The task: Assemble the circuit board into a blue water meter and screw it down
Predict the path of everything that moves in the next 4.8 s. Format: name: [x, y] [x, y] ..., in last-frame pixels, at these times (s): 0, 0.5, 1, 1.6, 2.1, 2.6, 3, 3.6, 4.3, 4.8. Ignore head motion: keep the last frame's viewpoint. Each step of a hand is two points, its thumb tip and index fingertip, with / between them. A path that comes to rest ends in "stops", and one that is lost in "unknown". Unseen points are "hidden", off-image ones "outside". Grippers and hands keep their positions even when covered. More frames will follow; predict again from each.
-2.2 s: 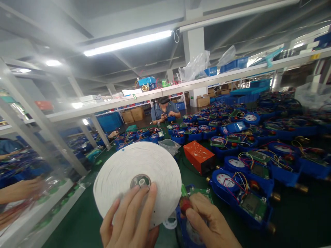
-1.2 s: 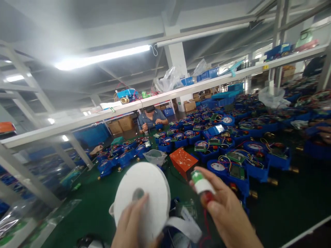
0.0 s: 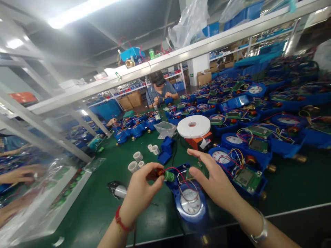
green battery with red cap: [165, 175] [168, 177] [169, 179] [172, 183] [172, 183] [172, 184] [171, 187] [172, 182] [178, 180] hidden
left hand: [164, 177]/[165, 171] [166, 176]/[167, 171] [170, 179]/[172, 173] [172, 181]/[174, 176] [171, 180]/[173, 179] [171, 172]/[173, 171] [172, 175]/[176, 176] [164, 172]/[172, 175] [165, 175]/[173, 174] [171, 177]/[173, 174]
right hand: [187, 170]/[186, 154] [186, 202]/[187, 170] [187, 203]/[187, 170] [185, 203]/[188, 171] [185, 198]/[185, 172] [189, 197]/[188, 171] [191, 197]/[190, 172] [168, 186]/[170, 176] [170, 183]/[166, 179] [176, 179]/[171, 170]

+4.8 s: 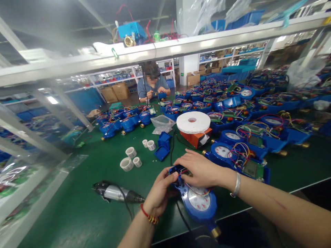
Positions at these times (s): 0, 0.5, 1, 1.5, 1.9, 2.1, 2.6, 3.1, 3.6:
blue water meter: [196, 196] [200, 194] stops
green circuit board with display: [195, 168] [195, 168] [195, 168] [195, 168] [195, 168] [195, 168] [195, 168] [201, 167] [194, 158]
left hand: [178, 173]/[178, 170] [178, 170]/[178, 171] [177, 172]/[176, 171] [176, 171]/[177, 173] [177, 171]/[178, 169] [177, 171]/[177, 167] [165, 188]/[161, 181] [179, 192]/[173, 181] [184, 171]/[178, 156]
right hand: [182, 175]/[175, 166] [183, 173]/[177, 166] [179, 170]/[181, 172] [180, 173]/[182, 175] [180, 173]/[182, 174] [179, 173]/[181, 175] [222, 180]/[220, 160] [219, 169]/[211, 172] [211, 156]/[208, 163]

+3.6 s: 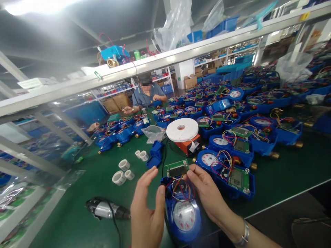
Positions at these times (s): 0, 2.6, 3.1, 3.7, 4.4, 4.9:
green circuit board with display: [177, 170] [180, 174] [169, 188] [178, 178] [178, 175] [179, 174]
small blue plastic tray: hidden [211, 203] [205, 167] [179, 168] stops
left hand: [160, 186]/[156, 171] [177, 174]/[177, 168] [161, 191]/[155, 184] [168, 182]/[164, 177] [170, 176]/[165, 174] [173, 177]/[171, 171]
right hand: [187, 168]/[187, 175] [224, 217]/[208, 190] [212, 188]/[199, 169] [191, 174]/[179, 161] [183, 178]/[177, 159] [179, 174]/[181, 159]

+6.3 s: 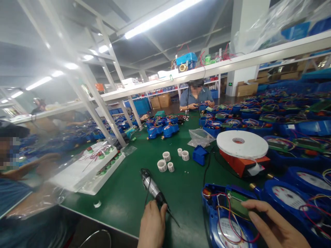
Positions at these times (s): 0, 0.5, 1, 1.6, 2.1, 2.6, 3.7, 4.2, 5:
green circuit board with display: [241, 203] [238, 205] [240, 206] [240, 206] [241, 205] [245, 204] [253, 211] [247, 209] [249, 209]
small blue plastic tray: [243, 193] [239, 195] [243, 195] [244, 194] [243, 193] [246, 194] [253, 198] [249, 197] [251, 196]
black and silver electric screwdriver: [154, 189] [148, 191] [142, 158] [162, 152] [143, 163] hidden [201, 223] [210, 229] [217, 228]
left hand: [163, 205]/[159, 203] [150, 183]/[153, 186] [157, 153]/[147, 150] [171, 147]/[165, 146] [163, 155]/[154, 152] unknown

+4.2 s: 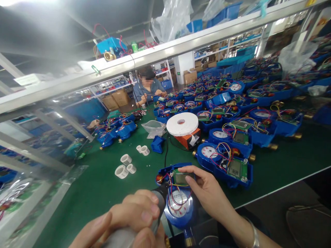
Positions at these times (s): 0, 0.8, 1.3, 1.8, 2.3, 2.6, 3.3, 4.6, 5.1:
black and silver electric screwdriver: [132, 227] [129, 227] [122, 220] [114, 174] [112, 162] [115, 160] [92, 178] hidden hidden
left hand: [138, 228]/[97, 220] [144, 212]/[124, 209] [144, 194]/[144, 204] unknown
right hand: [185, 176]/[178, 172] [187, 176]/[181, 176] [187, 175]/[183, 180] [184, 177]/[180, 181] [184, 180]/[179, 181] [184, 181]/[180, 181] [183, 184]/[179, 184] [179, 193]/[180, 195] [179, 193]/[180, 198]

